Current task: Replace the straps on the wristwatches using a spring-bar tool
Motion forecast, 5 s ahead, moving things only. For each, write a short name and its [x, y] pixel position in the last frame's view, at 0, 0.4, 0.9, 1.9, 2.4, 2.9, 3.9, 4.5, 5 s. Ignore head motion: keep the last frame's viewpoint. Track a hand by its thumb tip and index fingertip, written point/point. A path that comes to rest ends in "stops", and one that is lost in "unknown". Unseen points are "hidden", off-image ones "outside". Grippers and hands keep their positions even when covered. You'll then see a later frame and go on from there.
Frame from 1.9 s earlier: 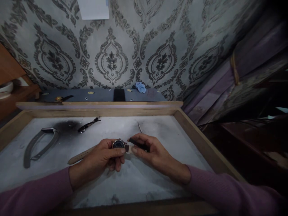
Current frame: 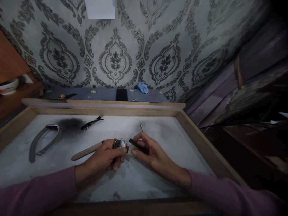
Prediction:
flat black blade: [138, 146] [136, 142] [133, 144] stops
thin metal spring-bar tool: [142, 128] [142, 128] [142, 128] [143, 128] [141, 129] [138, 135] [131, 147] stops
right hand: [131, 148]/[135, 146] [134, 143]/[137, 152] [133, 146]/[134, 154] [147, 134]/[146, 133] [143, 131]/[144, 133] [142, 138]/[130, 127] [134, 147]/[137, 154] stops

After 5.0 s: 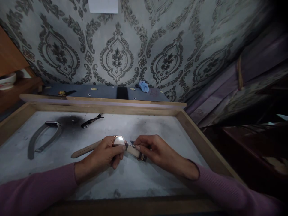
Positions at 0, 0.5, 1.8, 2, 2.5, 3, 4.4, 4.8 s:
left hand: [129, 146]/[123, 155] [129, 146]/[123, 155] [128, 143]/[123, 148] stops
right hand: [134, 147]/[136, 153] [133, 147]/[132, 152] [133, 146]/[132, 156] [133, 147]/[132, 155] [132, 145]/[133, 153] [132, 146]/[134, 155] [133, 148]/[123, 148] [132, 148]/[123, 148]

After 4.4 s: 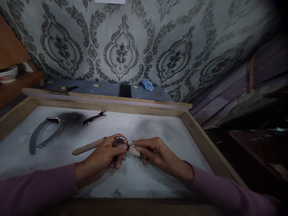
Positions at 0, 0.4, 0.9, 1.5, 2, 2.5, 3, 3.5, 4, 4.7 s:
right hand: [135, 149]/[125, 148] [135, 149]/[125, 148] [133, 149]/[125, 150] [133, 147]/[125, 152] [132, 148]/[125, 153] [132, 148]/[125, 153] [132, 148]/[126, 154] [133, 148]/[126, 154] [133, 147]/[127, 153] [132, 149]/[126, 155]

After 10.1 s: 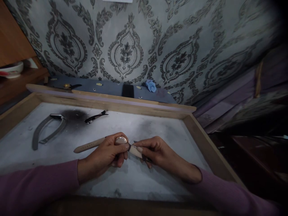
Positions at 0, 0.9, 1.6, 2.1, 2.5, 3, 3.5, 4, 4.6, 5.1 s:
flat black blade: hidden hidden hidden hidden hidden hidden hidden [144, 145] [144, 145] [136, 143]
thin metal spring-bar tool: [135, 146] [134, 146] [134, 146] [135, 145] [135, 145] [136, 143] [135, 143] [147, 133] [147, 140] [147, 140]
right hand: [134, 149]/[127, 153] [134, 148]/[127, 154] [134, 148]/[127, 155] [135, 148]/[128, 153] [134, 148]/[132, 155] [134, 144]/[134, 150] [133, 144]/[133, 148] [149, 137]/[148, 139] [153, 146]/[153, 150] [143, 145]/[134, 140]

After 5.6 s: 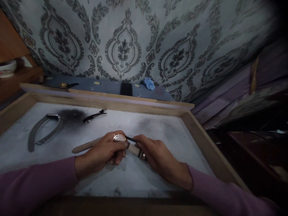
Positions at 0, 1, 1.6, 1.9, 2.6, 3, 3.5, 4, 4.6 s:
right hand: [139, 144]/[133, 145] [141, 149]/[131, 148] [141, 149]/[132, 152] [142, 151]/[129, 149] [143, 150]/[126, 142] [143, 151]/[127, 139] [142, 151]/[127, 140] [141, 150]/[127, 138] [138, 146]/[125, 137]

